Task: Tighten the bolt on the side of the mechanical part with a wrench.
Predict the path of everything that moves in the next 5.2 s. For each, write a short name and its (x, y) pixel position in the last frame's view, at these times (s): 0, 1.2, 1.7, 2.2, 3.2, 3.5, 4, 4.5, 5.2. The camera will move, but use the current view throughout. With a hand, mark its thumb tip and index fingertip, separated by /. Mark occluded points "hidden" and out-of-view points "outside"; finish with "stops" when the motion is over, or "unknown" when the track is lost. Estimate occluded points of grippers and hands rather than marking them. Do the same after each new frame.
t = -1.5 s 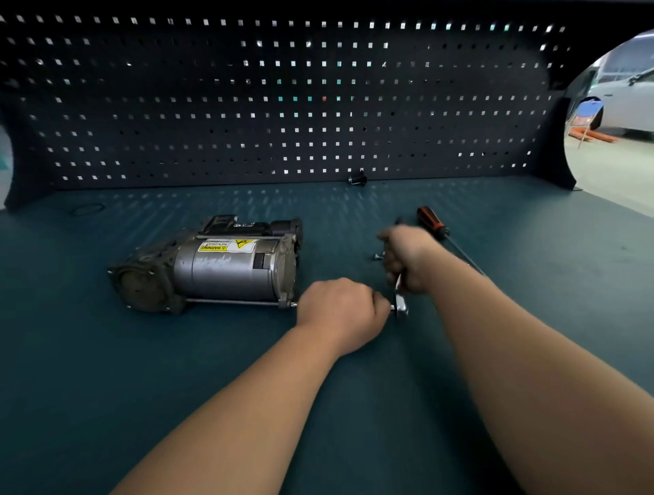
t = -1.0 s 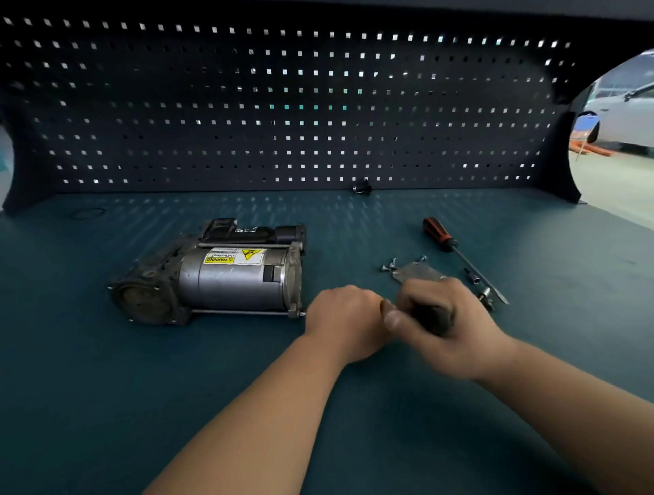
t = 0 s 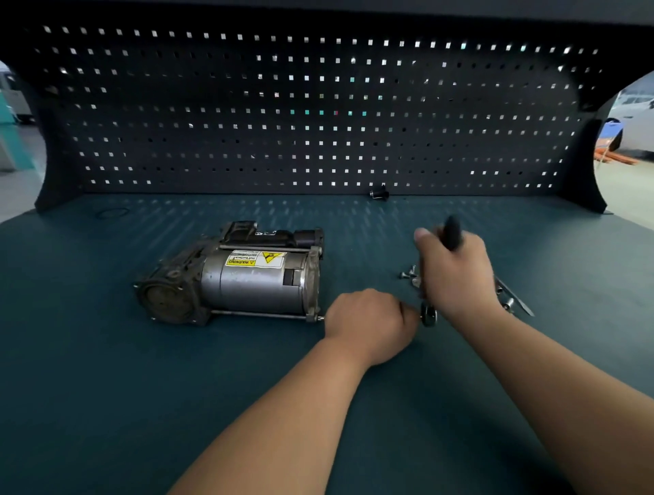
ratchet wrench with extension: (429, 304) (420, 283) (428, 294) (422, 283) (426, 307) (436, 294) (437, 295) (433, 298) (438, 303)
left hand: (409, 300)/(388, 321) (262, 235)/(261, 240) (261, 236)/(259, 253) (266, 234)/(257, 248) (268, 240)/(261, 250) stops
right hand: (414, 235)/(427, 264) (400, 288)/(416, 306) (400, 292)/(408, 303) (402, 288)/(415, 306) (403, 311)/(420, 319) (399, 311)/(415, 334) (396, 307)/(411, 334) (397, 306)/(418, 327) (397, 312)/(414, 332)

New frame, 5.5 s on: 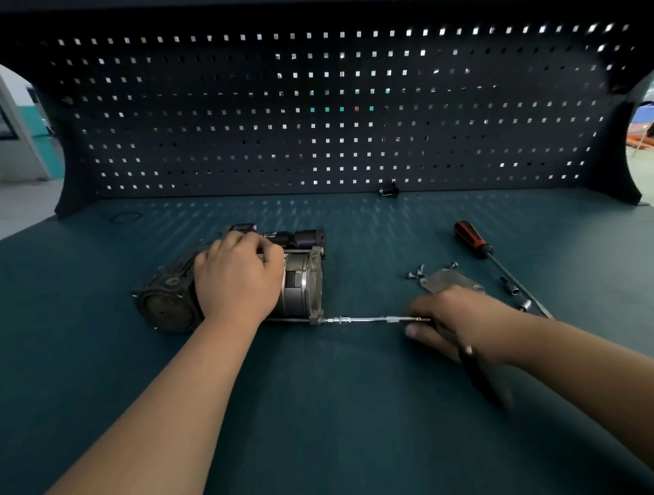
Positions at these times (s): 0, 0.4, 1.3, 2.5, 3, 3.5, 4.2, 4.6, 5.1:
ratchet wrench with extension: (441, 329) (443, 300) (442, 310) (466, 259) (444, 274) (440, 266) (446, 239) (448, 239) (440, 268)
left hand: (262, 244)/(261, 252) (262, 244)/(261, 252) (261, 244)/(260, 259) (262, 246)/(261, 256) (259, 251)/(264, 254) (263, 254)/(275, 249) stops
right hand: (402, 326)/(424, 332) (403, 325)/(417, 348) (401, 334)/(418, 356) (417, 268)/(421, 287) (401, 274)/(398, 286) (403, 262)/(401, 267) (401, 255)/(399, 274) (400, 259)/(399, 276) (404, 262)/(411, 267)

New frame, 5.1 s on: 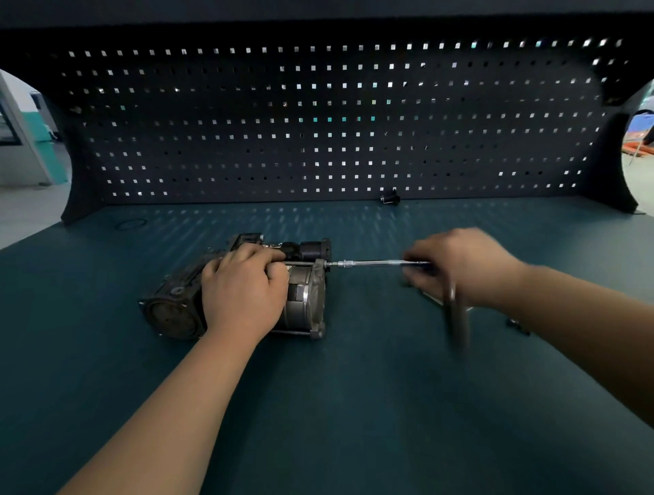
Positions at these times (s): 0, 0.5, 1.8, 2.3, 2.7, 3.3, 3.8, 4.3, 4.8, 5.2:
ratchet wrench with extension: (441, 277) (438, 272) (449, 330) (440, 348) (441, 367) (447, 332) (437, 311) (442, 354) (433, 313) (418, 334)
metal compressor with yellow label: (241, 288) (240, 288) (238, 290) (237, 290) (238, 290) (236, 293) (237, 292) (239, 291) (237, 293) (261, 289)
left hand: (269, 264)/(282, 256) (269, 264)/(282, 257) (266, 267)/(274, 260) (266, 269)/(275, 260) (266, 268)/(276, 260) (264, 267)/(273, 258) (263, 266)/(274, 258) (260, 260)/(273, 257) (272, 253)/(270, 255) (318, 245)/(302, 248)
right hand: (407, 270)/(413, 275) (397, 280)/(405, 293) (408, 331)/(412, 340) (401, 343)/(405, 354) (410, 354)/(409, 344) (392, 339)/(410, 381) (396, 331)/(406, 354) (398, 348)/(411, 359) (431, 308)/(417, 284) (447, 278)/(449, 266)

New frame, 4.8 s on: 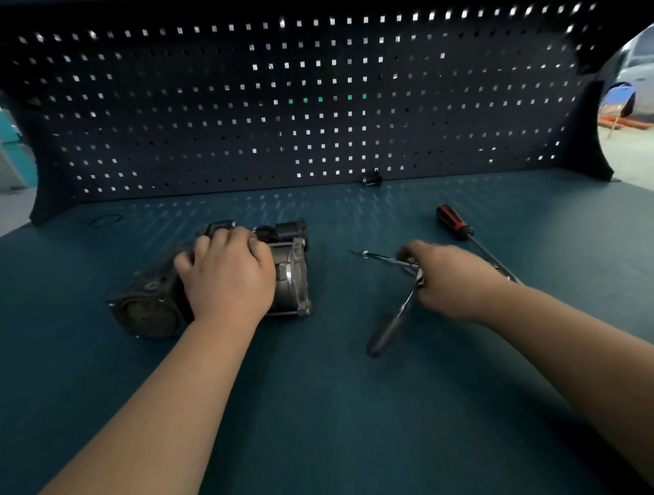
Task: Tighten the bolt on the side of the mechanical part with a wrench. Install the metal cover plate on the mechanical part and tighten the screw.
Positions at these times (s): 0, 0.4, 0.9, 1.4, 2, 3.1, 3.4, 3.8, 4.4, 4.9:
ratchet wrench with extension: (414, 288) (405, 302) stops
metal compressor with yellow label: (215, 281) (240, 276) (257, 268) (257, 268) (257, 268) (257, 268) (257, 268) (257, 265) (317, 241) (317, 241)
square metal cover plate: (434, 268) (434, 268) (434, 268) (434, 268) (434, 268) (353, 288) (419, 271) (429, 242) (309, 300) (287, 283)
bunch of small screws: (400, 259) (400, 259) (400, 259) (406, 255) hidden (352, 322) hidden hidden hidden hidden
small silver screw: (433, 248) (432, 248) (431, 247) (454, 205) hidden hidden hidden hidden hidden hidden
left hand: (246, 237)/(247, 241) (295, 227)/(280, 232) (387, 252)/(386, 241) (400, 251)/(399, 250) (409, 238)/(385, 244) (341, 279)/(371, 287) (231, 268)/(233, 296) (195, 264)/(188, 275) (284, 298)/(289, 306) (275, 283)/(242, 306)
right hand: (413, 284)/(398, 261) (428, 253)/(430, 242) (442, 245)/(421, 249) (451, 202)/(445, 199) (498, 220)/(506, 230) (363, 269)/(354, 275) (411, 286)/(431, 274) (452, 231)/(450, 245) (319, 285)/(298, 285) (288, 274)/(289, 241)

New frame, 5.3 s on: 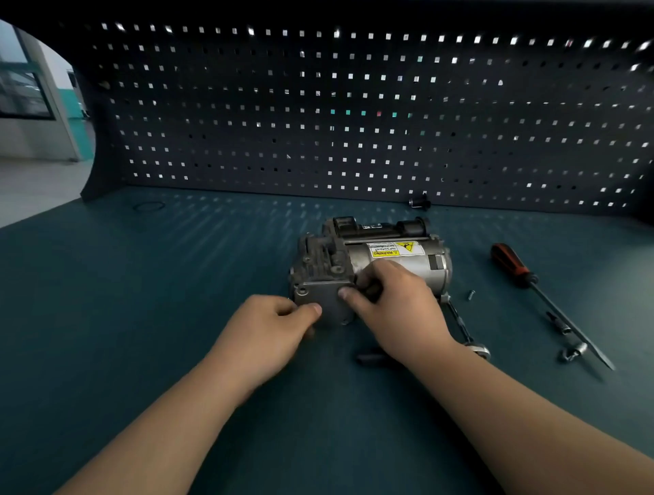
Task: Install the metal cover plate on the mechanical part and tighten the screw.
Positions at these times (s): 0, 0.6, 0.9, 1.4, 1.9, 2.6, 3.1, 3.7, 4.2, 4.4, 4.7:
metal compressor with yellow label: (368, 267) (368, 267) (368, 267) (368, 267) (370, 268) (368, 267) (369, 268) (371, 268) (373, 273) (378, 276) (379, 277)
square metal cover plate: (326, 303) (321, 302) (325, 306) (320, 302) (322, 306) (326, 300) (337, 300) (326, 302) (355, 322) (368, 328) (365, 326)
small silver screw: hidden hidden hidden (346, 303) (345, 298) (345, 288) (358, 285) (349, 291) (379, 302) (395, 308) (395, 305)
left hand: (316, 299)/(306, 334) (319, 305)/(355, 313) (328, 311)/(358, 315) (299, 291)/(297, 302) (305, 294)/(294, 299) (297, 283)/(284, 273) (307, 295)/(296, 284) (307, 293)/(299, 276) (339, 319)/(315, 309) (357, 329)/(330, 319) (357, 331)/(329, 321)
right hand: (339, 288)/(364, 293) (309, 344)/(305, 333) (323, 345)/(316, 335) (346, 307)/(345, 302) (345, 302)/(344, 297) (347, 289)/(347, 289) (359, 288)/(358, 286) (350, 295)/(349, 291) (380, 308)/(381, 303) (395, 315)/(397, 310) (397, 304)/(394, 301)

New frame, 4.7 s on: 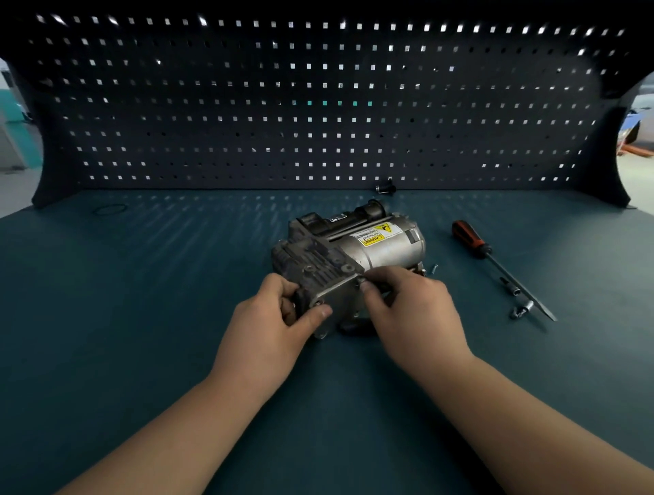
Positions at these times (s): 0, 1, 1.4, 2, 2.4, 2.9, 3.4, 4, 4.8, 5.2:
metal compressor with yellow label: (346, 256) (349, 258) (351, 255) (360, 251) stops
square metal cover plate: (338, 305) (338, 306) (343, 305) (362, 298) (362, 298) (362, 300) (362, 299) (367, 289) (361, 289) (358, 292)
small silver screw: (362, 281) (359, 280) (367, 281) (382, 272) (384, 269) (381, 274) (382, 274) hidden hidden hidden
small silver screw: hidden hidden hidden hidden hidden hidden hidden (321, 350) (350, 300) (347, 296)
left hand: (328, 307)/(301, 301) (326, 311)/(300, 300) (335, 307)/(308, 303) (353, 313)/(330, 298) (351, 307)/(325, 300) (349, 307)/(324, 300) (307, 278)/(315, 292) (314, 302)/(348, 330) (345, 311)/(333, 319) (341, 305)/(323, 319)
right hand: (364, 279)/(361, 277) (360, 279)/(359, 283) (364, 285)/(368, 280) (378, 271)/(386, 275) (382, 262)/(400, 291) (375, 271)/(387, 298) (377, 269)/(395, 288) (313, 347)/(304, 324) (350, 305)/(358, 305) (347, 300)/(357, 303)

